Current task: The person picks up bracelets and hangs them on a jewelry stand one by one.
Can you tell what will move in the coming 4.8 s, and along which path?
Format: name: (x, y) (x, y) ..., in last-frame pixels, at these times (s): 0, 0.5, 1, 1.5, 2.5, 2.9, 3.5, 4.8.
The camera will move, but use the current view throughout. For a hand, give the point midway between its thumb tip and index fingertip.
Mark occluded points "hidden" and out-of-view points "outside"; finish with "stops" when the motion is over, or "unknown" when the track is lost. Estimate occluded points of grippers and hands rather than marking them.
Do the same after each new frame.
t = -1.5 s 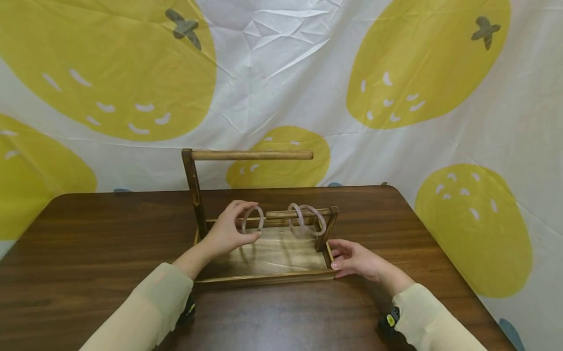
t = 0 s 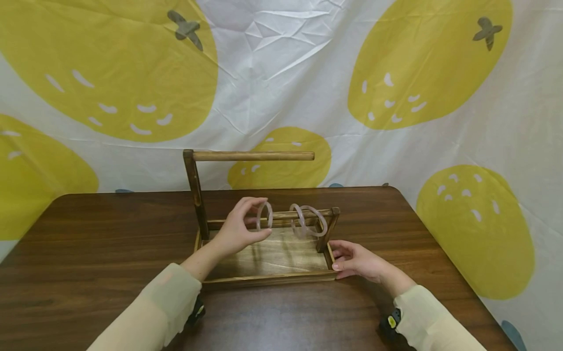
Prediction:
translucent pale pink bangle: (264, 216) (269, 215) (274, 215) (281, 215) (289, 216) (290, 216) (292, 218) (291, 221)
left hand: (274, 212) (278, 211) (283, 210) (289, 210) (293, 211) (294, 212) (295, 212) (278, 210)

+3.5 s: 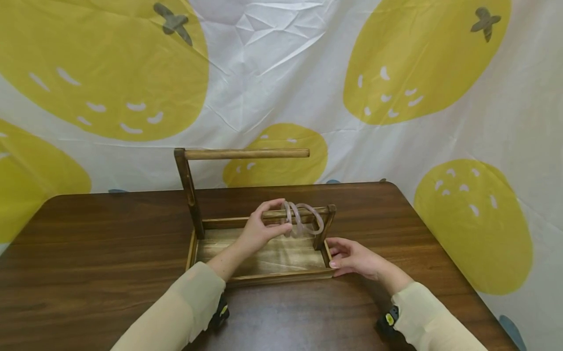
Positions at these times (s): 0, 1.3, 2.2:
left hand: (291, 211) (274, 208) (251, 211)

